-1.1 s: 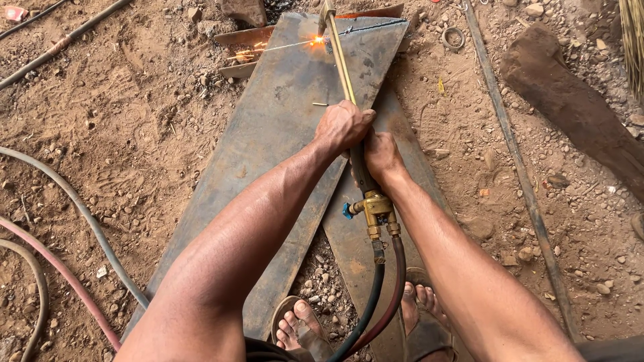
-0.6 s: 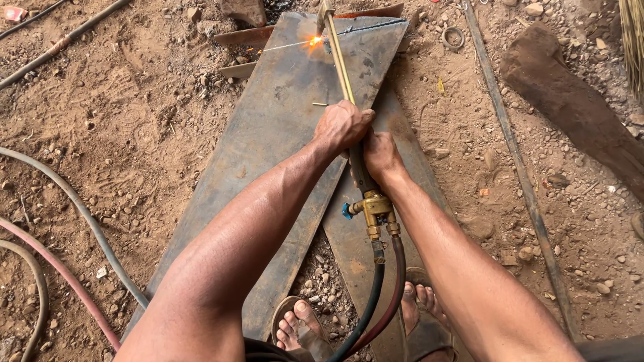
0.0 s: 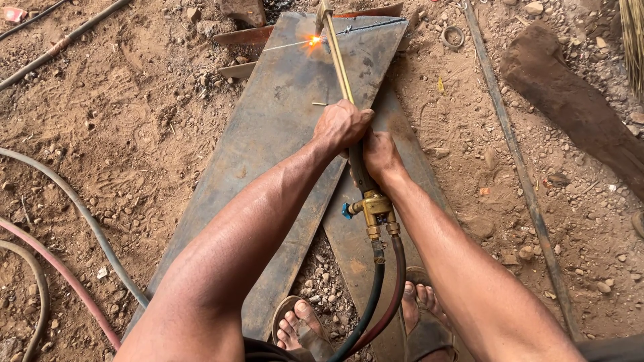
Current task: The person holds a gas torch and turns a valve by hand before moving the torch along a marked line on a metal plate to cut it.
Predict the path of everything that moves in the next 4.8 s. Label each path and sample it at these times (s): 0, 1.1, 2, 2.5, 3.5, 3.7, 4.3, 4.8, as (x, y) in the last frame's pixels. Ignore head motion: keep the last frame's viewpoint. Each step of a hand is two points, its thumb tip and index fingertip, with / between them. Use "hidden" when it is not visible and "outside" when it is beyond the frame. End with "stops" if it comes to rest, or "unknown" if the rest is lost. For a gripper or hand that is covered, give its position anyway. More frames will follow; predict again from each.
right hand: (366, 117)/(357, 153) (366, 119)/(351, 140) (358, 119)/(350, 151) (360, 119)/(350, 150) (355, 122)/(349, 153) stops

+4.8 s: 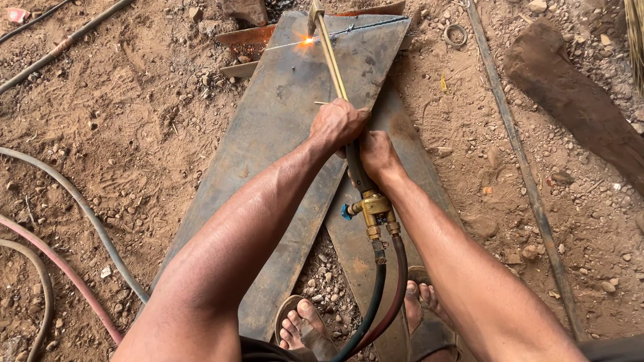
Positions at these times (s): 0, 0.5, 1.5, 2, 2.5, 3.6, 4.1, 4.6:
brass gas cutting torch with hoses: (353, 153) (352, 153) (353, 152) (352, 152) (350, 150) (348, 151) (346, 148) (286, 117)
left hand: (363, 108)/(348, 124) (359, 108)/(348, 124) (358, 108)/(345, 123) (359, 109)/(346, 125) (359, 107)/(346, 124) (357, 108)/(344, 125) (357, 107)/(342, 119) (283, 89)/(270, 95)

